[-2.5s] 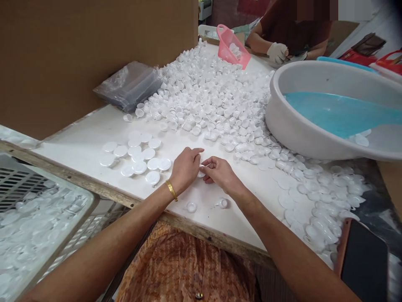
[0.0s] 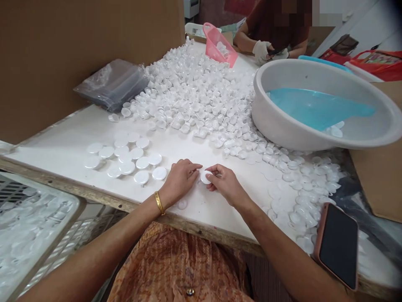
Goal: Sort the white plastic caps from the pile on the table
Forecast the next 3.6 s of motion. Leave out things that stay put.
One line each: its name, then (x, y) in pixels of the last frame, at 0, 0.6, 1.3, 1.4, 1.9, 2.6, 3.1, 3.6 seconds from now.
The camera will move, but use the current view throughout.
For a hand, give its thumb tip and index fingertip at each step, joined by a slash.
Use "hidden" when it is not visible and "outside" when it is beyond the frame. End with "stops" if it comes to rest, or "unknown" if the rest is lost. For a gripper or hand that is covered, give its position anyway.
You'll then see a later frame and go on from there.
white plastic cap: (205, 177) hidden hidden hidden (171, 164) stops
white plastic cap: (182, 203) (182, 203) (182, 203) (182, 203) (182, 203) (199, 181) (200, 180) hidden
left hand: (197, 172)/(202, 168) (217, 152)/(218, 142) (215, 157)/(222, 142) (214, 154)/(216, 140) (173, 141)/(170, 136) (199, 184)/(199, 178) (195, 182)/(198, 177) (203, 162)/(206, 158)
right hand: (207, 175)/(206, 172) (210, 174)/(208, 174) (214, 178)/(212, 163) (226, 176)/(222, 164) (274, 192)/(278, 185) (210, 178)/(209, 173) (203, 177)/(203, 175) (203, 179)/(203, 177)

